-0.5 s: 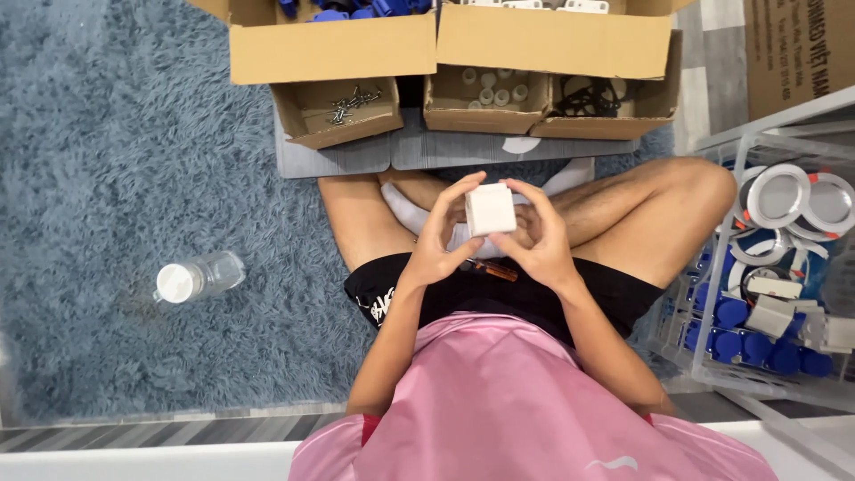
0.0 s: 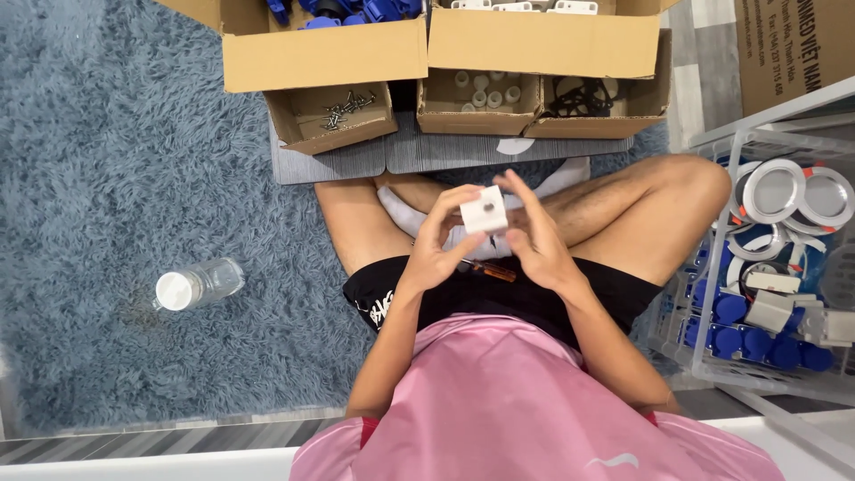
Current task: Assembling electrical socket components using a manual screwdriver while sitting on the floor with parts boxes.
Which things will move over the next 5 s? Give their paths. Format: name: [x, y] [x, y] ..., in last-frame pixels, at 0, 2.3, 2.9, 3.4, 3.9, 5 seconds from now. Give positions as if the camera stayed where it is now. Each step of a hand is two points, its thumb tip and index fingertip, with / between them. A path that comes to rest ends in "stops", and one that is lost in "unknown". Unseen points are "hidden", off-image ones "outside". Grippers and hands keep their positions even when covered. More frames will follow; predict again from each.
white square socket housing: [485, 210] outside outside stops
white square socket housing: [769, 311] [769, 311] [769, 311] [769, 311] [765, 298] [453, 176]
left hand: [486, 234]/[481, 190] [438, 206]/[436, 190] [438, 208]/[436, 195] [440, 211]/[438, 200] [442, 211]/[440, 200] [467, 211]/[448, 170]
right hand: [503, 235]/[504, 171] outside [707, 5]/outside [778, 285]/[809, 300] [767, 296]/[806, 302] [489, 181]/[476, 188]

